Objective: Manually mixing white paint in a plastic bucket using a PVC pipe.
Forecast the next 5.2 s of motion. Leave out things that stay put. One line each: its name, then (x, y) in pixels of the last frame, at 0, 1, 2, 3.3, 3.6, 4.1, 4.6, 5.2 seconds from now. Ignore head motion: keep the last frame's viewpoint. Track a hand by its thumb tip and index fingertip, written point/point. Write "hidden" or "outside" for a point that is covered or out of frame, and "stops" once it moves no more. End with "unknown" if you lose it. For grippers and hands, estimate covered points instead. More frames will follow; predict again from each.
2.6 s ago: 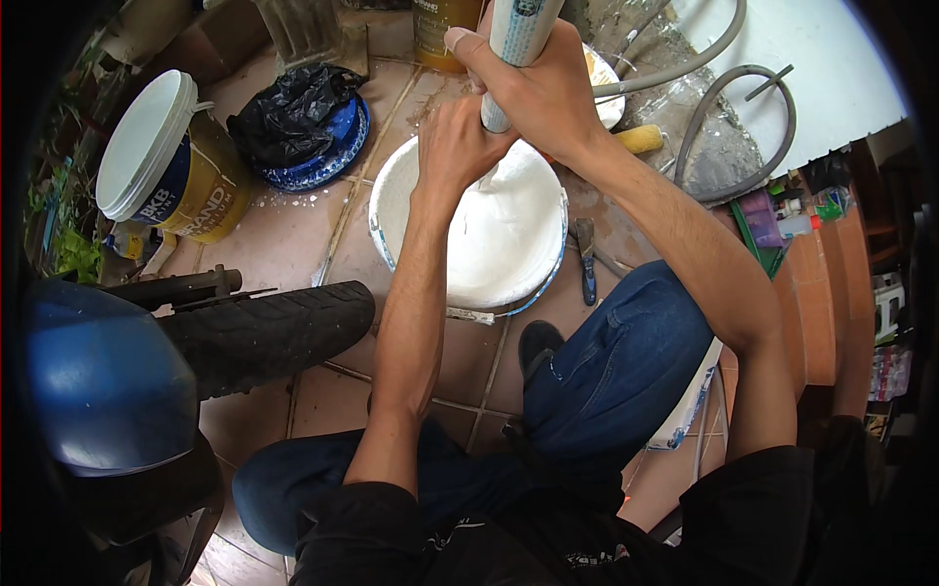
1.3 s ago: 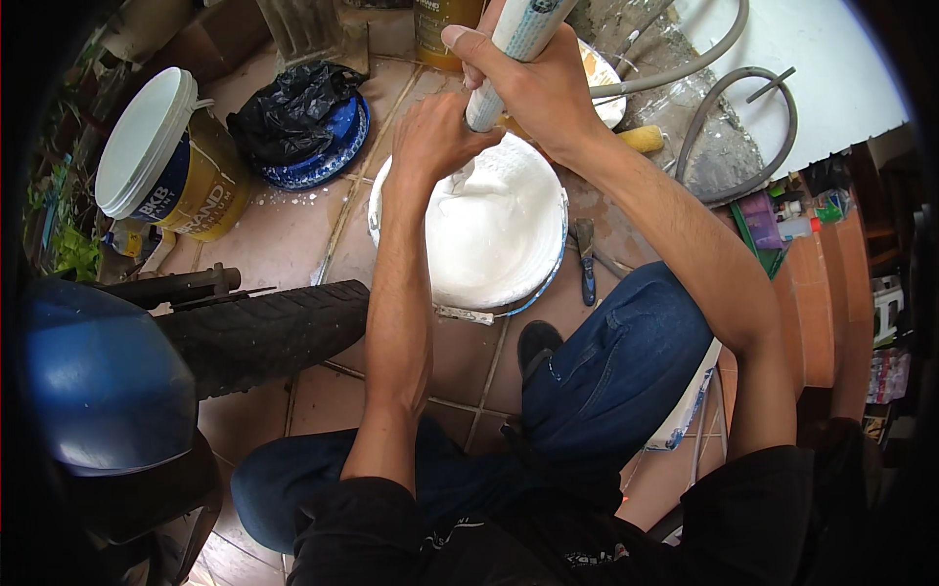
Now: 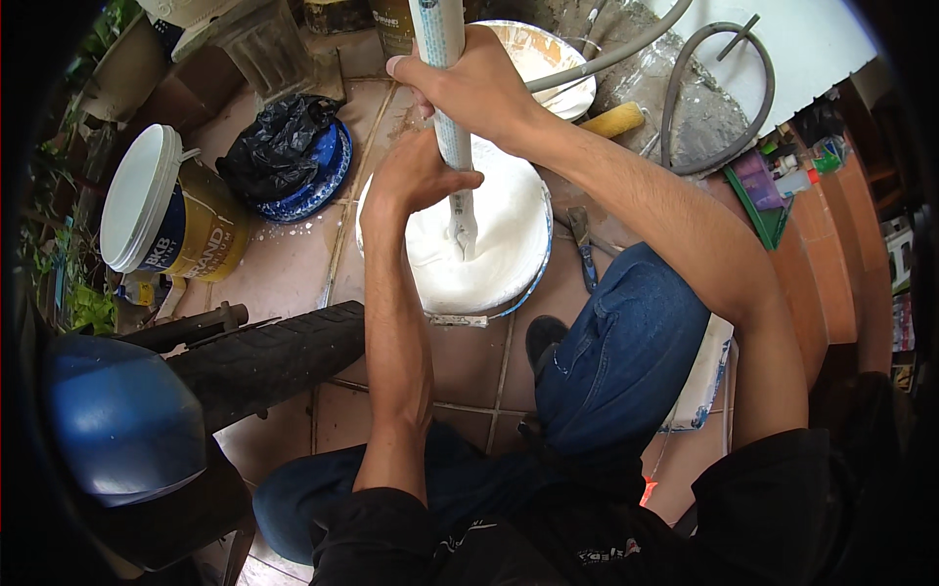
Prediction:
white PVC pipe: (453, 138) (459, 135) (467, 134) (434, 127) (454, 135) (451, 119) (458, 134) (441, 141)
left hand: (475, 176)/(456, 154) (482, 175)/(461, 155) (488, 159)/(461, 140) (452, 143)/(424, 127) (467, 174)/(445, 154) (486, 127)/(447, 120) (480, 161)/(466, 123) (462, 182)/(443, 153)
right hand: (395, 71)/(416, 89) (400, 62)/(418, 80) (402, 60)/(419, 75) (366, 80)/(393, 95) (399, 67)/(417, 89) (397, 51)/(420, 67) (379, 74)/(401, 78) (382, 75)/(401, 94)

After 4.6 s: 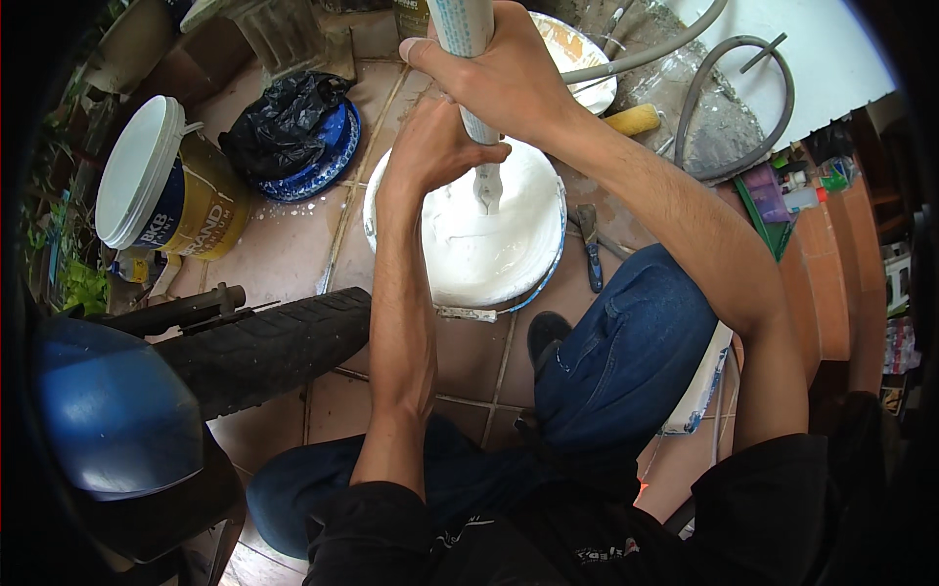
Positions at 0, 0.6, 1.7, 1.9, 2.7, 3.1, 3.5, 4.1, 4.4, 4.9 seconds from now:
white PVC pipe: (481, 123) (463, 128) (479, 130) (467, 128) (482, 123) (476, 120) (482, 110) (470, 126) (477, 103) (471, 133)
left hand: (499, 151)/(486, 112) (478, 172)/(460, 140) (494, 164)/(481, 111) (480, 173)/(463, 135) (509, 144)/(480, 114) (490, 164)/(464, 134) (506, 119)/(465, 100) (482, 174)/(463, 142) (492, 118)/(462, 103) (489, 162)/(477, 116)
right hand: (409, 52)/(429, 59) (410, 54)/(427, 75) (413, 56)/(436, 74) (418, 52)/(436, 76) (419, 52)/(439, 63) (432, 37)/(445, 63) (426, 40)/(444, 52) (424, 43)/(441, 66) (443, 14)/(456, 40) (404, 47)/(421, 62)

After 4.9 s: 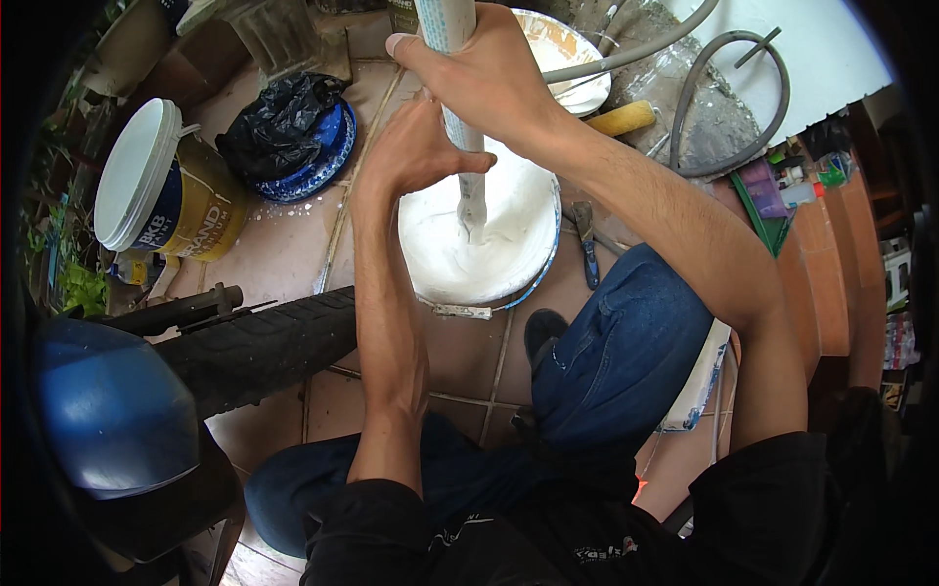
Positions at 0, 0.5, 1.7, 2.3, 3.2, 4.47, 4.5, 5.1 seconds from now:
white PVC pipe: (464, 130) (467, 101) (495, 120) (463, 111) (474, 128) (448, 122) (447, 123) (483, 128)
left hand: (482, 159)/(470, 115) (491, 110)/(455, 102) (513, 144)/(485, 117) (485, 116)/(451, 100) (499, 156)/(481, 116) (471, 133)/(444, 106) (467, 132)/(441, 106) (498, 161)/(477, 128)
right hand: (395, 47)/(413, 61) (431, 16)/(450, 38) (449, 10)/(466, 25) (410, 35)/(423, 42) (404, 51)/(420, 56) (383, 70)/(403, 73) (381, 73)/(400, 77) (415, 27)/(438, 46)

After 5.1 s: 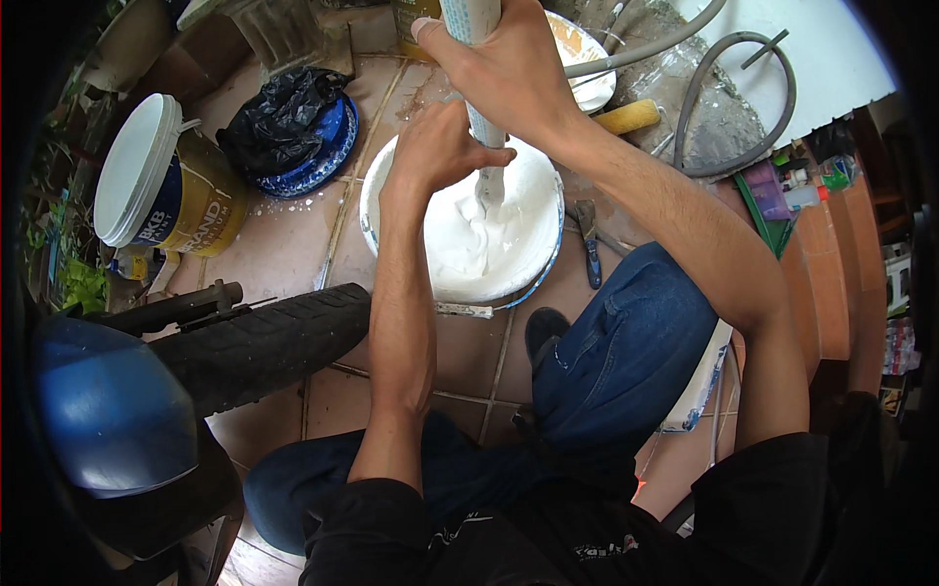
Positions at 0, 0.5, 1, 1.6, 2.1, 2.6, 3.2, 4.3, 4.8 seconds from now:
white PVC pipe: (487, 125) (448, 117) (476, 118) (476, 123) (446, 118) (481, 123) (473, 127) (496, 114) (452, 114)
left hand: (502, 158)/(481, 124) (453, 156)/(435, 126) (502, 142)/(476, 119) (493, 175)/(480, 142) (458, 152)/(439, 120) (499, 155)/(480, 117) (482, 177)/(469, 145) (512, 146)/(480, 130) (460, 150)/(435, 129)
right hand: (419, 21)/(443, 41) (390, 56)/(413, 73) (411, 34)/(436, 49) (423, 45)/(435, 64) (380, 69)/(401, 76) (407, 45)/(428, 57) (418, 43)/(432, 65) (443, 21)/(458, 42) (401, 43)/(420, 65)

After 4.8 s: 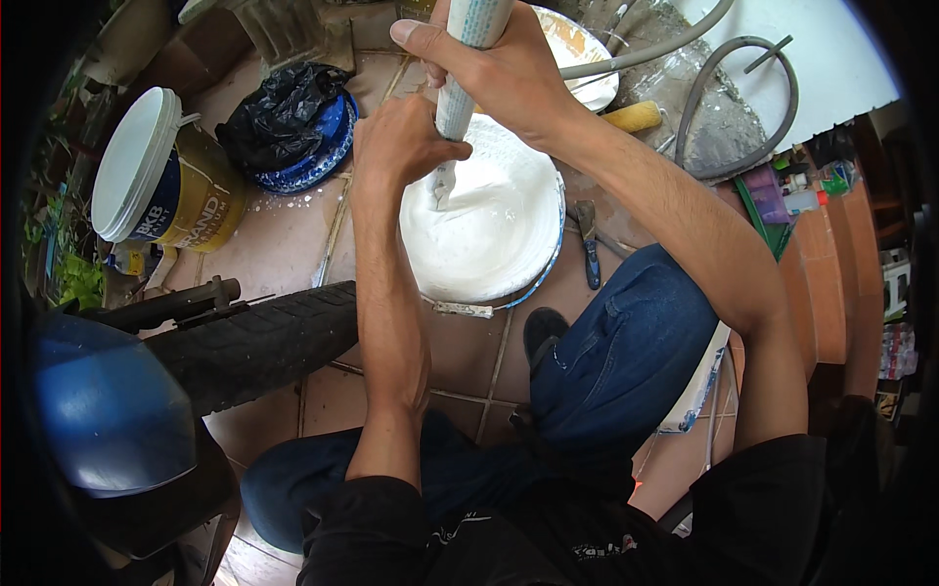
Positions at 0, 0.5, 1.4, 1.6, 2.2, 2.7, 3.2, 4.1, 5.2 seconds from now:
white PVC pipe: (453, 113) (484, 121) (467, 123) (470, 115) (468, 101) (476, 116) (464, 124) (472, 116) (481, 121)
left hand: (460, 150)/(436, 129) (502, 146)/(472, 128) (471, 170)/(444, 150) (473, 164)/(451, 140) (485, 120)/(453, 100) (502, 126)/(476, 106) (475, 177)/(459, 145) (509, 139)/(487, 96) (509, 136)/(485, 102)
right hand: (405, 41)/(423, 64) (420, 23)/(433, 49) (410, 44)/(426, 64) (433, 7)/(446, 39) outside/(458, 41) (413, 18)/(437, 40) (413, 33)/(432, 55) (399, 56)/(415, 62) (414, 41)/(438, 58)

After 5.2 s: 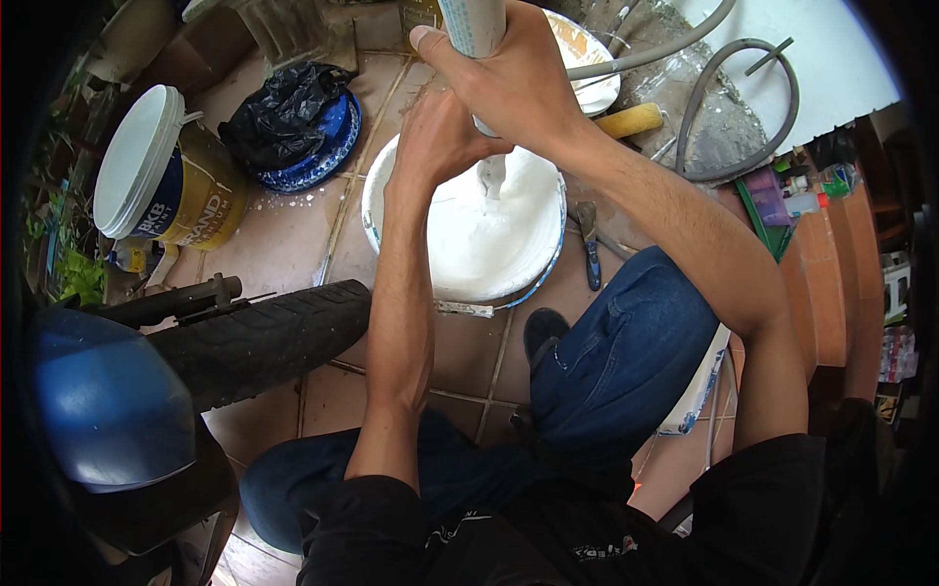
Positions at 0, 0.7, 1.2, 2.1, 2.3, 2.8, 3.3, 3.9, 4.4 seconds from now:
white PVC pipe: (484, 120) (480, 98) (490, 124) (496, 122) (476, 129) (491, 102) (485, 128) (499, 115) (477, 99)
left hand: (511, 136)/(488, 102) (495, 120)/(466, 103) (510, 146)/(486, 115) (542, 145)/(528, 131) (515, 171)/(499, 165) (521, 97)/(510, 98) (524, 162)/(514, 157) (535, 138)/(523, 137) (512, 90)/(504, 88)
right hand: (418, 40)/(442, 57) outside/(471, 24) (419, 33)/(444, 56) (438, 52)/(459, 74) (428, 58)/(446, 85) (461, 34)/(473, 59) (434, 58)/(450, 82) (461, 16)/(464, 42) (436, 26)/(452, 53)

